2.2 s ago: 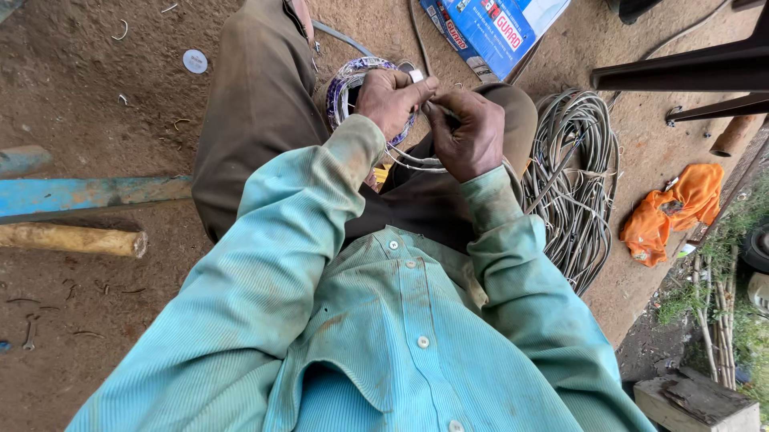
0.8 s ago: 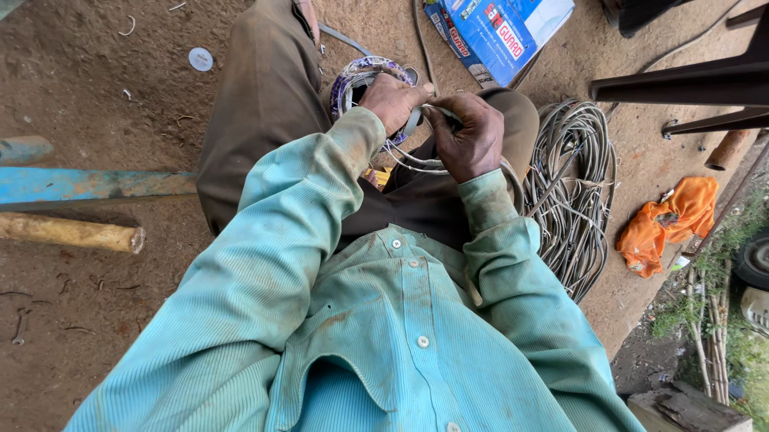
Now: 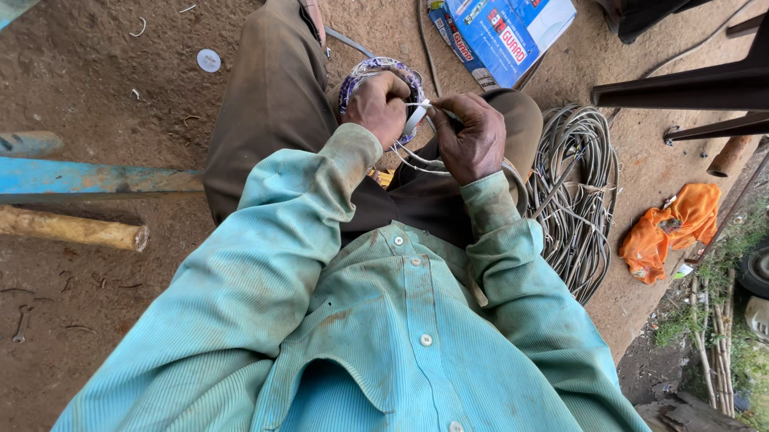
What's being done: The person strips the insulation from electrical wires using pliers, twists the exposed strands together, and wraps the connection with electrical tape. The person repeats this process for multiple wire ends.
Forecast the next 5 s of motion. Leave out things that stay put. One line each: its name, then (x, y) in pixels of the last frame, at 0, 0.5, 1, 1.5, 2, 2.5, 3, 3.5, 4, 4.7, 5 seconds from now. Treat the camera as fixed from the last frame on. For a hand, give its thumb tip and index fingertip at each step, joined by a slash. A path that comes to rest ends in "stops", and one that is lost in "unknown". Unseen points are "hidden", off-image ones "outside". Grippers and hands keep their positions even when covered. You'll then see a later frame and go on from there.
white tape roll: (416, 118) (411, 137) (408, 144) (409, 141) (412, 136) (405, 119) (426, 95) (407, 80) (415, 134) (405, 102) (410, 118)
grey cable with spliced wire ends: (451, 132) (444, 148) (438, 162) (453, 162) (454, 165) (448, 159) (449, 157) (445, 158) (443, 157) stops
left hand: (397, 97)/(408, 93) (390, 118)/(394, 111) (395, 137)/(419, 88) (394, 131)/(394, 114) (419, 152)/(392, 137) (405, 119)/(409, 115) (428, 121)/(429, 104) (425, 102)/(417, 96) (419, 99)/(417, 128) (420, 94)/(420, 111) (412, 99)/(398, 120)
right hand: (430, 111)/(436, 105) (425, 135)/(430, 129) (416, 144)/(418, 141) (457, 120)/(430, 128) (435, 140)/(425, 128) (432, 134)/(413, 118) (436, 129)/(409, 104) (437, 124)/(415, 83) (424, 119)/(416, 107) (419, 116)/(426, 118) (420, 113)/(425, 116)

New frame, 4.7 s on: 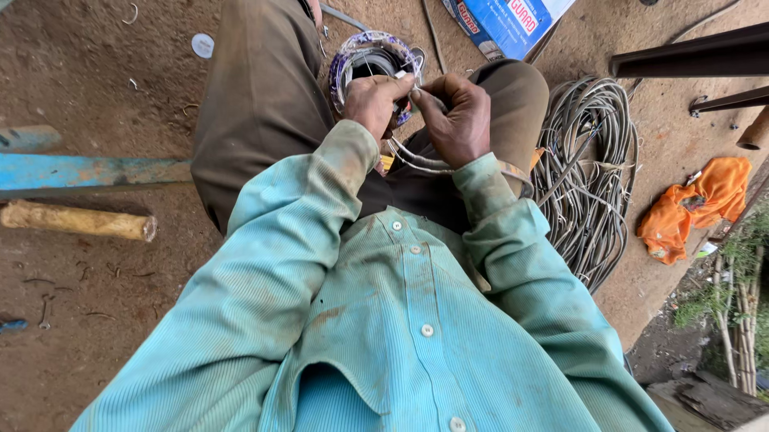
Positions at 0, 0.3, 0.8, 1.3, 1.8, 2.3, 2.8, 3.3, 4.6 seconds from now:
white tape roll: (400, 79) (406, 96) (395, 66) outside outside outside hidden hidden hidden
black tape strip with orange backing: hidden hidden hidden hidden outside outside outside outside (392, 50)
grey cable with spliced wire ends: (440, 132) (439, 132) (436, 128) (430, 124) (486, 114) (496, 102) (498, 92) (499, 102) (456, 133)
left hand: (415, 70)/(416, 89) (408, 76)/(393, 100) (413, 73)/(407, 82) (402, 7)/(392, 11) outside outside outside outside (349, 132)/(367, 125)
right hand: (415, 94)/(422, 96) (415, 90)/(421, 94) (412, 99)/(415, 93) (407, 95)/(424, 92) (473, 71)/(468, 67) (484, 75)/(483, 74) (479, 58)/(479, 58) (484, 65)/(484, 67) (419, 170)/(452, 79)

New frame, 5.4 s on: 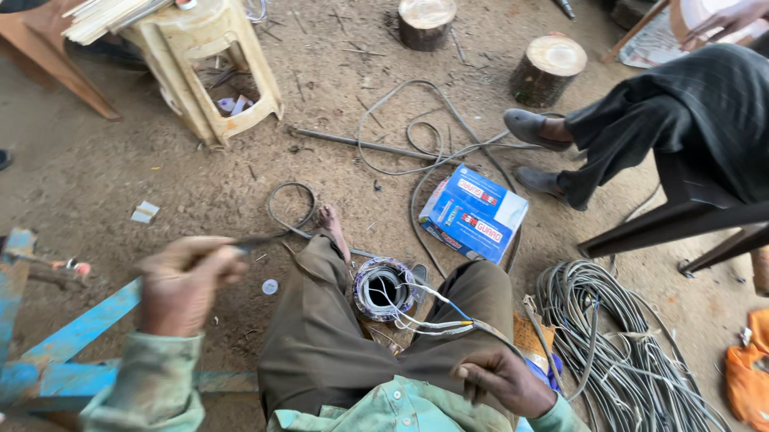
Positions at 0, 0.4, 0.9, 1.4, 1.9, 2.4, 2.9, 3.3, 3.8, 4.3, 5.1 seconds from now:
black tape strip with orange backing: (250, 244) (369, 316) (404, 331) (407, 350) (400, 388) (405, 380) (407, 375) (414, 377) (411, 369) (408, 301) (394, 288)
grey cable with spliced wire ends: (469, 323) (469, 323) (469, 323) (469, 323) (469, 323) (469, 323) (469, 323) (469, 323) (469, 323) (471, 334) (449, 310)
left hand: (235, 252)/(236, 246) (366, 314)/(359, 312) (399, 343)/(405, 337) (407, 357)/(409, 352) (400, 401)/(405, 398) (406, 390)/(408, 390) (408, 380)/(410, 382) (405, 385)/(405, 387) (423, 381)/(425, 359) (411, 313)/(414, 311) (401, 299)/(402, 297)
right hand: (461, 369)/(456, 379) (405, 334)/(402, 329) (417, 335)/(417, 333) (418, 350)/(418, 345) (410, 414)/(409, 391) (421, 393)/(415, 377) (415, 388)/(419, 377) (437, 365)/(431, 368) (432, 366)/(432, 363) (472, 332)/(478, 317) (435, 308)/(438, 290)

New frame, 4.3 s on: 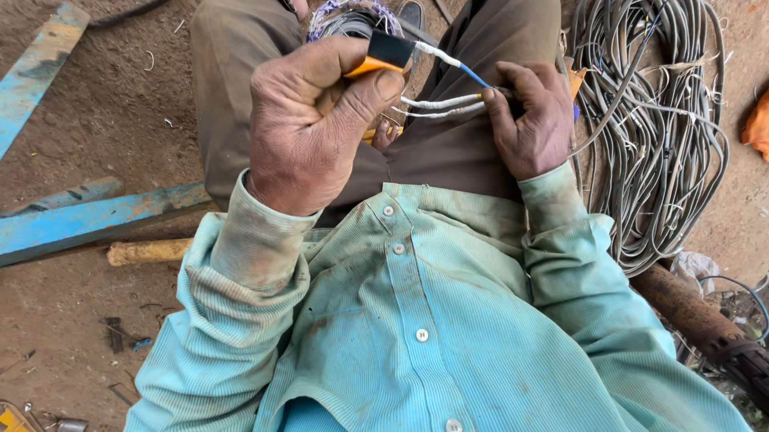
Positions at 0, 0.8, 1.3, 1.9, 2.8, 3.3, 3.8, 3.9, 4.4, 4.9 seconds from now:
black tape strip with orange backing: (382, 55) (358, 32) (394, 72) (393, 75) (393, 77) (399, 40) (381, 51) (394, 82) (397, 74) (401, 26)
grey cable with spliced wire ends: (490, 94) (457, 60) (436, 78) (434, 78) (436, 72) (425, 101) (424, 94) (426, 89) (438, 81) (431, 96)
left hand: (392, 80)/(397, 74) (375, 52)/(377, 47) (397, 70)/(403, 80) (400, 64)/(408, 63) (400, 84)/(404, 93) (402, 52)/(396, 55) (370, 19)/outside (382, 64)/(363, 40) (407, 92)/(410, 91) (406, 34)/(389, 39)
right hand: (490, 90)/(501, 65) (434, 59)/(439, 25) (422, 71)/(426, 31) (419, 66)/(413, 54) (420, 59)/(419, 46) (403, 86)/(415, 74) (410, 76)/(415, 66) (412, 71)/(416, 64) (426, 67)/(423, 56) (408, 86)/(412, 69)

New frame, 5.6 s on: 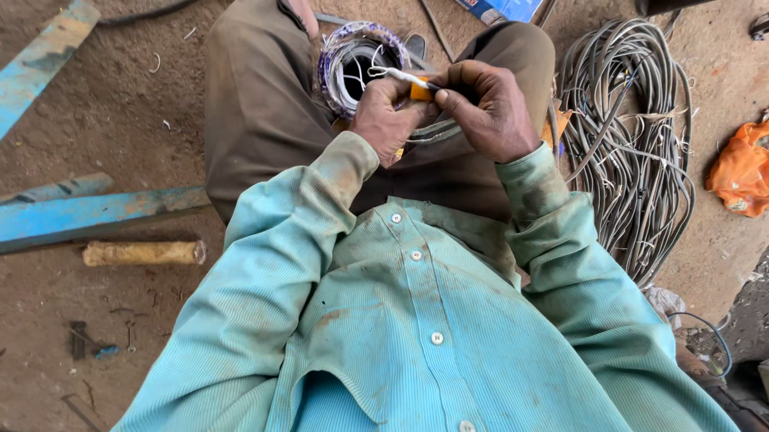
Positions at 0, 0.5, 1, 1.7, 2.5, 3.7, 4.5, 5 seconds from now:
black tape strip with orange backing: (421, 90) (430, 31) (394, 47) (408, 88) hidden (429, 93) (439, 52) (416, 94)
left hand: (440, 104)/(442, 81) (424, 42)/(423, 53) outside/(382, 7) (411, 94)/(412, 107) unknown

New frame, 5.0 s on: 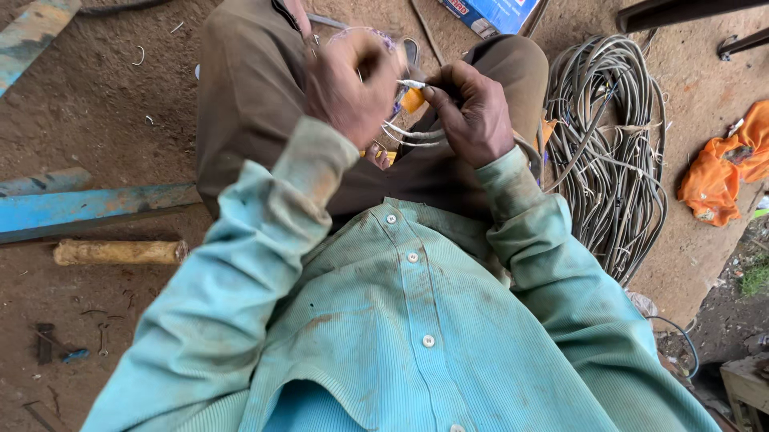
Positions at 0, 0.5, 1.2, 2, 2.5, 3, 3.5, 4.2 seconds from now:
black tape strip with orange backing: (410, 98) (416, 93) (399, 65) (420, 49) (402, 50) (417, 100) (427, 88) (419, 68)
left hand: (396, 53)/(382, 53) (412, 105)/(411, 118) (388, 8)/(373, 29) (426, 51)/(417, 56) outside/(394, 7) (416, 83)/(417, 81) (426, 101)/(422, 89) (424, 56)/(415, 64)

